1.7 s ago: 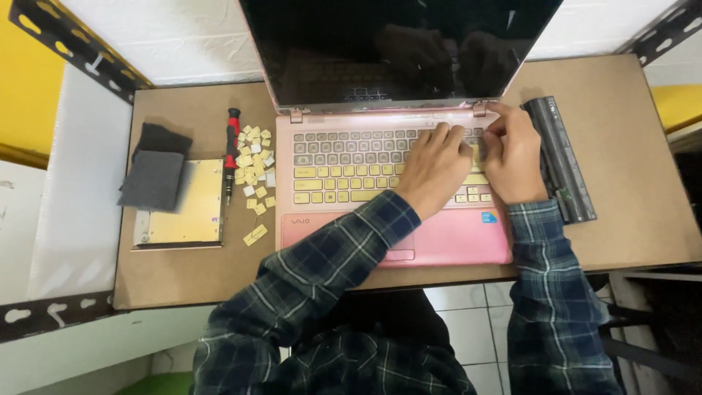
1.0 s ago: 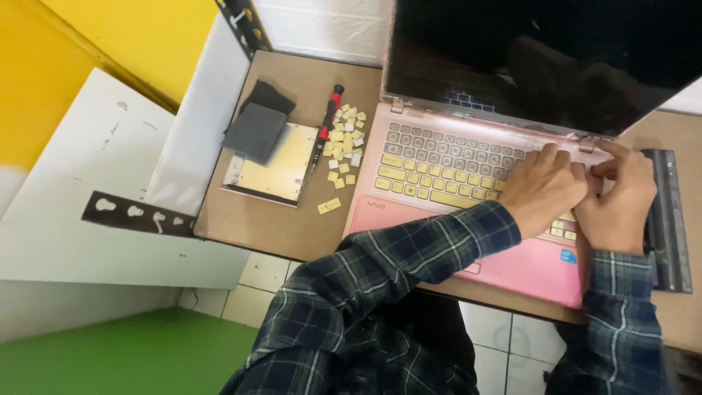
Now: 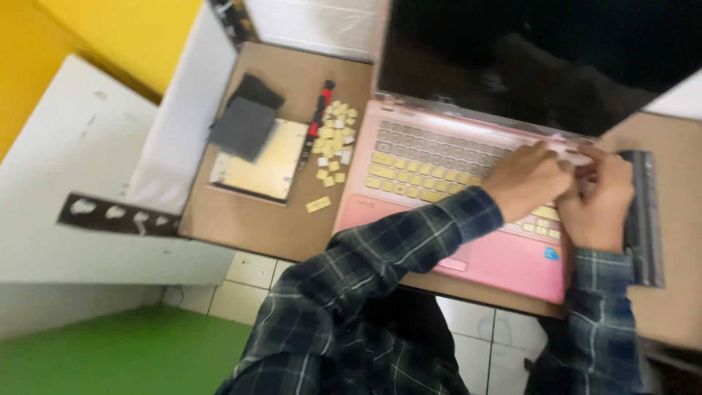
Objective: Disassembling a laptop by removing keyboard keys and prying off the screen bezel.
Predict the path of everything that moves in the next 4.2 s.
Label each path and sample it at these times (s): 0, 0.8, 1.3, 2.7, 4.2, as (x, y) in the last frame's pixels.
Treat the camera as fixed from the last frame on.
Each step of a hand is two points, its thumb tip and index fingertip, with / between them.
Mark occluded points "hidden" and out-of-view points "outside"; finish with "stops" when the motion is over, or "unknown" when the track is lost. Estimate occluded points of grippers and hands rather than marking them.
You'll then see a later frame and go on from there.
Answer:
small cream keycap: hidden (456, 140) (311, 125) hidden hidden
left hand: (554, 185)/(556, 177) (454, 149)/(455, 143) (315, 116)/(310, 117) (388, 160)/(391, 151) (416, 173)/(420, 165)
right hand: (573, 175)/(577, 148) (559, 173)/(569, 152) (549, 172)/(556, 151) (546, 175)/(554, 161) (485, 190)/(482, 177)

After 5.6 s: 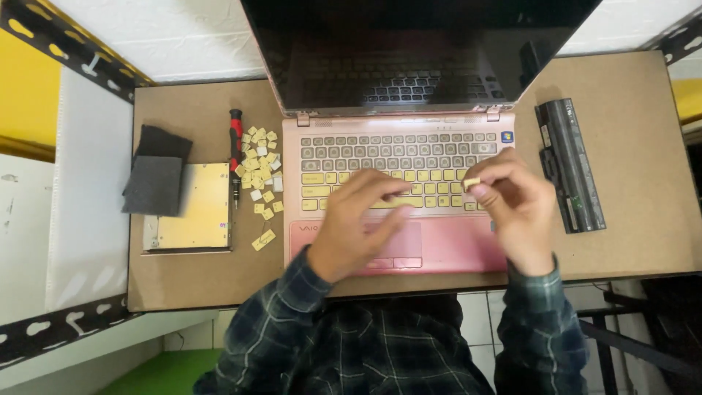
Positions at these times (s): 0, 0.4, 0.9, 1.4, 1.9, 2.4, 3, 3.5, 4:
medium-width cream keycap: (472, 182) (472, 232) (464, 237) (458, 230) (453, 238) (424, 231) (445, 247) (350, 208) (245, 166)
left hand: (409, 209)/(414, 189) (466, 238)/(470, 222) (453, 242)/(464, 231) (441, 229)/(452, 230) (444, 237)/(450, 226) (426, 236)/(426, 224) (434, 246)/(436, 255) (349, 216)/(350, 197) (247, 180)/(246, 172)
right hand: (469, 182)/(471, 182) (480, 229)/(480, 235) (465, 232)/(468, 233) (472, 235)/(469, 248) (455, 250)/(459, 247) (429, 233)/(433, 236) (450, 239)/(461, 230) (413, 226)/(423, 202) (426, 204)/(425, 193)

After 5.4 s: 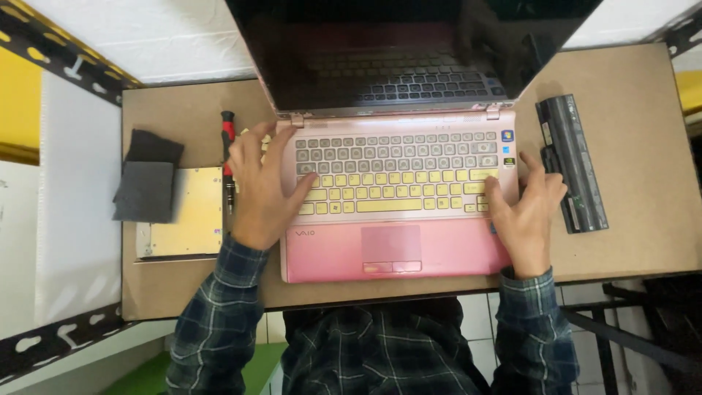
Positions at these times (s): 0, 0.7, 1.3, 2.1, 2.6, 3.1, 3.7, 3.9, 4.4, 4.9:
left hand: (315, 175)/(294, 129) (409, 255)/(372, 184) (439, 266)/(404, 203) (423, 233)/(403, 200) (494, 189)/(503, 177) (501, 179)/(500, 178) (470, 176)/(490, 172) (478, 178)/(491, 167) (473, 183)/(490, 170) (478, 177)/(483, 177)
right hand: (487, 181)/(521, 153) (501, 176)/(514, 157) (498, 176)/(517, 152) (499, 178)/(518, 154) (514, 182)/(520, 154) (505, 176)/(507, 161) (507, 186)/(498, 185) (513, 182)/(503, 181) (506, 175)/(503, 191) (504, 176)/(498, 168)

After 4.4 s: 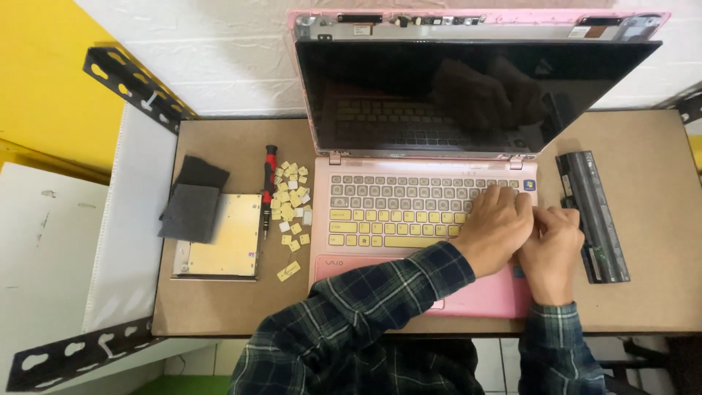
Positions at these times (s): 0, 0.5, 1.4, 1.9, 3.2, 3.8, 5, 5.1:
long cream Enter keycap: hidden hidden (519, 218) (511, 220) (514, 207) (515, 212) (535, 278) (539, 287)
left hand: (499, 226)/(517, 216) (506, 222)/(511, 222) (492, 227)/(506, 213) (507, 238)/(510, 217) (515, 224)/(517, 221) (507, 221)/(504, 225) (516, 291)/(537, 270) (519, 304)/(542, 282)
right hand: (531, 221)/(528, 236) (528, 222)/(523, 214) (522, 222)/(528, 213) (524, 223)/(523, 217) (527, 213)/(519, 212) (518, 231)/(529, 234) (568, 293)/(557, 269) (572, 300)/(561, 277)

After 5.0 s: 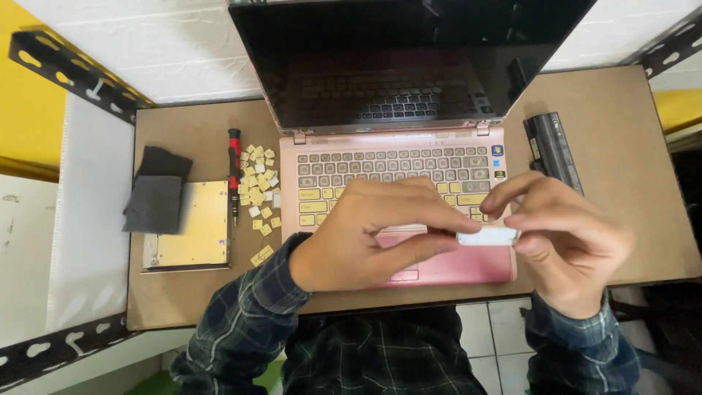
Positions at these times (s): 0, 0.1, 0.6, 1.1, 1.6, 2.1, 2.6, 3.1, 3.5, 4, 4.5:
long cream Enter keycap: (487, 236) (490, 244) (489, 255) (376, 182) (262, 194) stops
left hand: (459, 247)/(476, 223) (460, 259)/(478, 234) (458, 259)/(470, 237) (356, 184)/(361, 173) (245, 165)/(248, 161) (403, 219)/(419, 203) (302, 202)/(281, 162) (304, 209)/(300, 183) (309, 193)/(310, 189) (310, 189)/(312, 187) (312, 188)/(316, 188)
right hand: (514, 247)/(506, 224) (517, 252)/(508, 232) (507, 268)/(517, 240) (442, 236)/(448, 200) (476, 212)/(474, 202) (480, 207)/(480, 186) (466, 204)/(471, 175) (375, 222)/(364, 201) (374, 215)/(365, 196) (361, 214)/(352, 197) (360, 213)/(355, 198)

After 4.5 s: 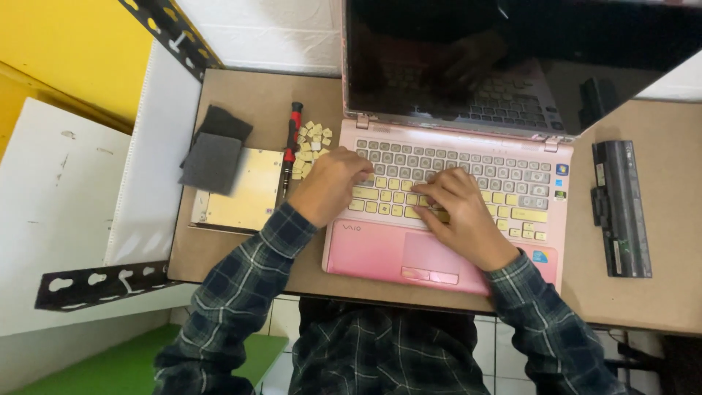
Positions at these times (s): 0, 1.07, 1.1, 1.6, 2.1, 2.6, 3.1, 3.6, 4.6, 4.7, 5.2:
cream Caps Lock keycap: hidden (363, 176) (363, 175) (323, 163) (319, 170) (315, 177) hidden hidden hidden hidden hidden
small cream letter keycap: (381, 182) (381, 182) (381, 182) (381, 182) hidden hidden hidden (365, 170) (301, 190) (293, 197) (268, 243)
left hand: (369, 174)/(372, 174) (365, 179)/(366, 172) (365, 178)/(365, 171) (317, 170)/(323, 163) (355, 175)/(352, 174) (324, 149)/(323, 145) (316, 176)/(311, 175) (307, 174)/(302, 169) (292, 190)/(295, 179) (283, 202)/(287, 189) (263, 247)/(262, 242)
right hand: (416, 207)/(413, 192) (419, 207)/(415, 192) (420, 207)/(416, 192) (386, 191)/(383, 178) (365, 179)/(367, 178) (359, 172)/(371, 178) (365, 170)/(376, 177) (364, 173)/(365, 174) (308, 199)/(306, 195) (300, 206)/(297, 204) (292, 241)/(286, 226)

